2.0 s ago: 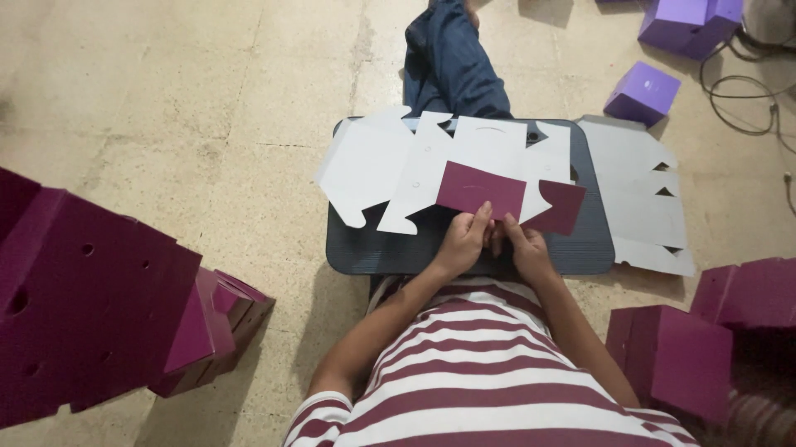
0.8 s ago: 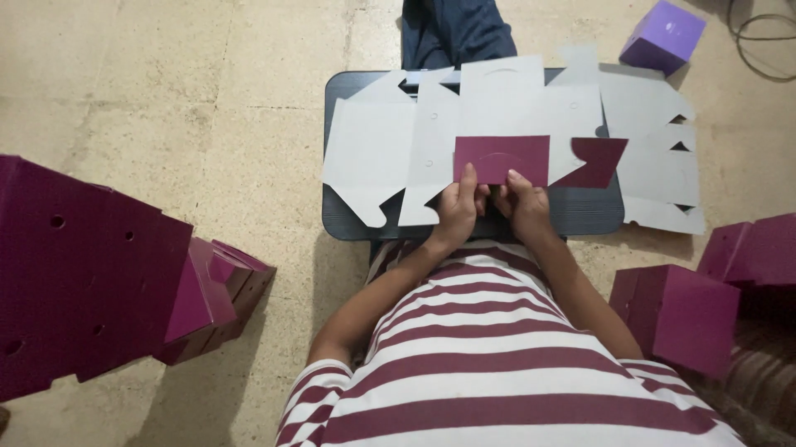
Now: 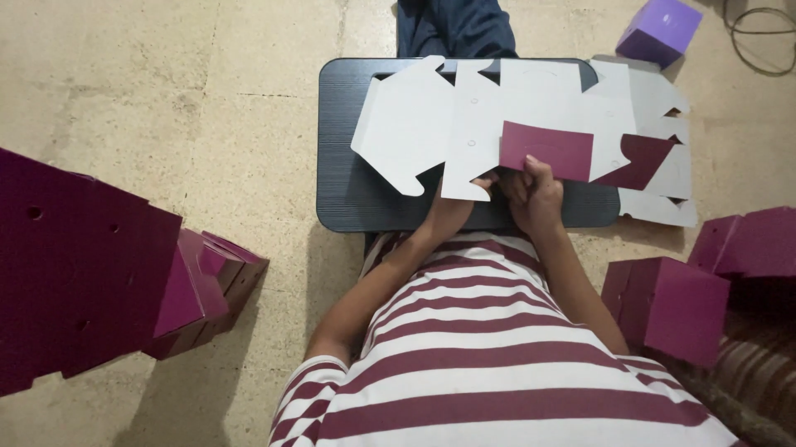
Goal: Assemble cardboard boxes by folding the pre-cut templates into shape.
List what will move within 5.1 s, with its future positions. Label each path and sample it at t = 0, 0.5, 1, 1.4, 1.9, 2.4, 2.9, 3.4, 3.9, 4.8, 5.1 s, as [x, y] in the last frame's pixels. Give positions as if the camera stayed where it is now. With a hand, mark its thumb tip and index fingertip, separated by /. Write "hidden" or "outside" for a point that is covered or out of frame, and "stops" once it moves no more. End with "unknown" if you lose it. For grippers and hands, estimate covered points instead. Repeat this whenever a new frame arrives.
maroon and white cardboard box template: [516, 122] [514, 121] [511, 118] [507, 120] [527, 106] [516, 120] [522, 119] [528, 117] [542, 116] [559, 114] [556, 125]
left hand: [493, 177]/[491, 172] [480, 161]/[487, 174] [480, 163]/[484, 184] [491, 166]/[493, 187] [486, 156]/[498, 184] [487, 155]/[494, 178] [479, 152]/[493, 171] [513, 172]/[509, 157] [496, 174]/[495, 168] [481, 152]/[490, 172] [484, 151]/[489, 181]
right hand: [532, 157]/[533, 186] [526, 162]/[527, 191] [490, 166]/[486, 187] [498, 164]/[493, 193] [516, 164]/[511, 185] [514, 161]/[498, 192] [512, 163]/[502, 198] [516, 155]/[504, 184] [522, 151]/[501, 180] [531, 148]/[523, 164] [503, 158]/[496, 178]

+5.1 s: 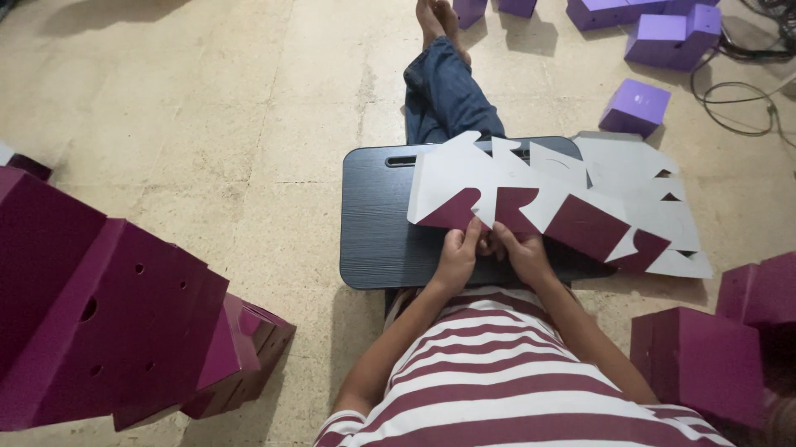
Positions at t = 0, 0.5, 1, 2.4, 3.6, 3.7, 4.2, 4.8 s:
maroon and white cardboard box template: [540, 194] [543, 188] [541, 183] [548, 195] [548, 209] [545, 212] [504, 190] [496, 158]
left hand: [479, 219]/[487, 245] [489, 225]/[491, 243] [484, 221]/[490, 249] [453, 224]/[469, 251] [486, 240]/[486, 248] [482, 239]/[485, 248] [427, 217]/[438, 219] [391, 130]/[414, 117]
right hand: [498, 224]/[494, 242] [499, 226]/[499, 235] [508, 225]/[508, 234] [506, 231]/[503, 252] [488, 239]/[490, 254] [484, 239]/[490, 255] [489, 231]/[500, 237] [497, 247]/[514, 232]

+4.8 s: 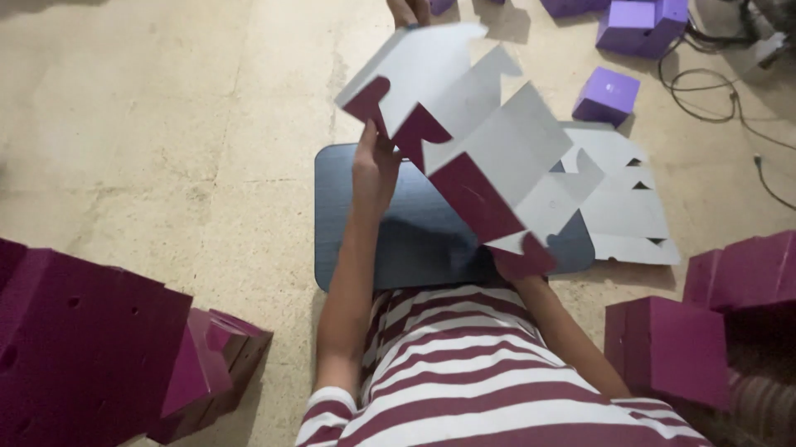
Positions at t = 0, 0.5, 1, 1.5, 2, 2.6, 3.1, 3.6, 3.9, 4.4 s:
maroon and white cardboard box template: [475, 147] [451, 162] [470, 200] [524, 172] [523, 183] [520, 181] [515, 175] [500, 179] [500, 173] [504, 170]
left hand: [369, 119]/[392, 106] [356, 122]/[374, 127] [382, 136]/[418, 143] [402, 143]/[426, 159] [468, 224]/[472, 235] [451, 217]/[456, 239] [449, 217]/[458, 240] [422, 213]/[438, 235] [429, 214]/[442, 239] [430, 215]/[444, 237]
right hand: [478, 235]/[494, 220] [478, 251]/[479, 228] [476, 268]/[477, 242] [516, 223]/[505, 251] [495, 219]/[486, 250] [468, 218]/[469, 243] [488, 210]/[462, 238] [478, 223]/[459, 231] [491, 213]/[467, 224] [482, 212]/[472, 230]

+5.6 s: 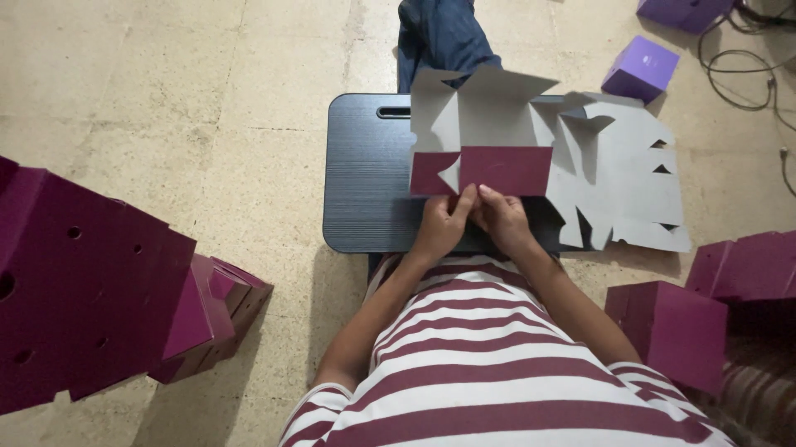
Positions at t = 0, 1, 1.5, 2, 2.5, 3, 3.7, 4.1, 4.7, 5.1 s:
maroon and white cardboard box template: [522, 147] [512, 149] [504, 152] [495, 150] [477, 156] [466, 160] stops
left hand: [473, 194]/[474, 204] [471, 188]/[480, 216] [453, 177]/[465, 209] [462, 182]/[470, 213] [480, 200]/[477, 187] [448, 193]/[452, 211] [457, 195]/[459, 215] [456, 195]/[459, 214] [461, 193]/[466, 207] [494, 209]/[493, 216]
right hand: [483, 184]/[477, 206] [487, 182]/[480, 212] [495, 181]/[480, 208] [481, 184]/[470, 220] [487, 190]/[478, 219] [481, 211]/[469, 206] [501, 212]/[485, 202] [495, 202]/[481, 208] [496, 197]/[484, 209] [497, 203]/[489, 216]

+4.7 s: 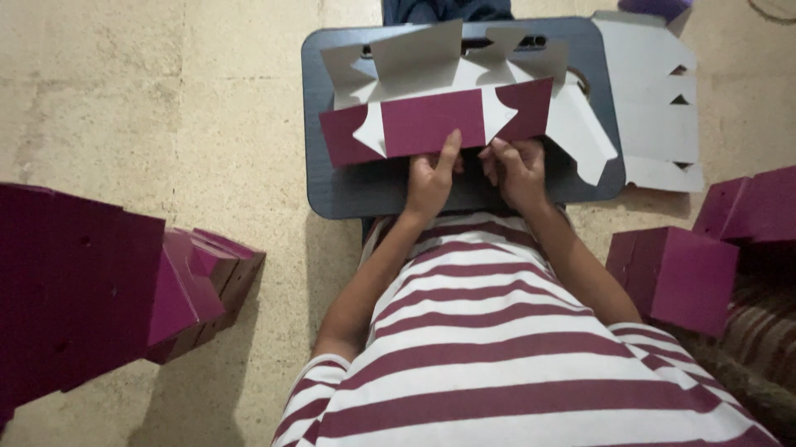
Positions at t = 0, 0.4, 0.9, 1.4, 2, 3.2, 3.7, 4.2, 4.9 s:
left hand: [456, 139]/[462, 154] [493, 156]/[492, 164] [470, 152]/[472, 169] [476, 157]/[478, 176] [467, 153]/[474, 168] [474, 143]/[485, 168] [475, 146]/[485, 174] [471, 146]/[477, 174] [488, 152]/[486, 179]
right hand: [495, 140]/[482, 155] [497, 147]/[488, 163] [495, 144]/[485, 163] [499, 143]/[484, 175] [500, 138]/[487, 172] [497, 170]/[498, 180] [514, 151]/[511, 175] [517, 147]/[521, 156] [522, 136]/[523, 158]

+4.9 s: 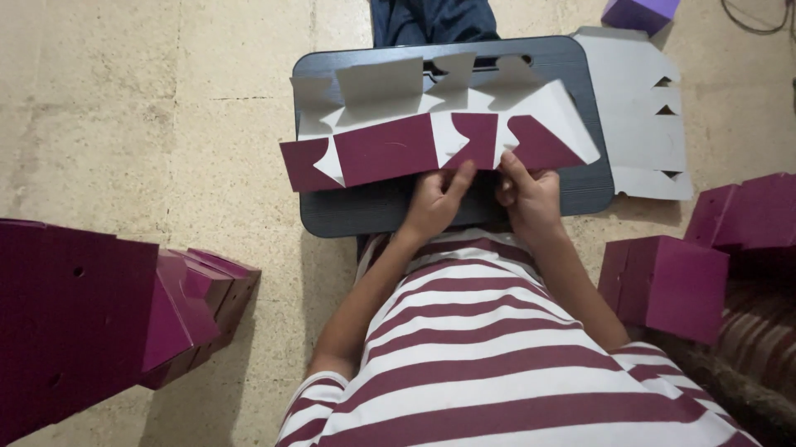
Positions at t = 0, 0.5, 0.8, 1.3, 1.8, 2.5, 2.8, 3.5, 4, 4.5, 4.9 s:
maroon and white cardboard box template: [435, 119] [437, 114] [435, 110] [427, 108] [418, 107] [412, 103] [417, 107] [419, 126] [414, 120] [396, 141] [395, 142]
left hand: [471, 170]/[471, 195] [499, 166]/[498, 182] [487, 169]/[489, 187] [481, 162]/[484, 185] [477, 162]/[482, 178] [470, 159]/[478, 175] [474, 159]/[481, 175] [515, 154]/[527, 147] [491, 167]/[516, 116] [471, 181]/[498, 113] [476, 182]/[511, 93]
right hand: [504, 153]/[507, 174] [504, 154]/[501, 173] [503, 156]/[500, 182] [505, 159]/[494, 185] [509, 154]/[494, 184] [547, 146]/[505, 184] [552, 147]/[504, 181] [546, 157]/[558, 138] [537, 179]/[526, 180] [522, 132]/[519, 141] [519, 153]/[503, 140]

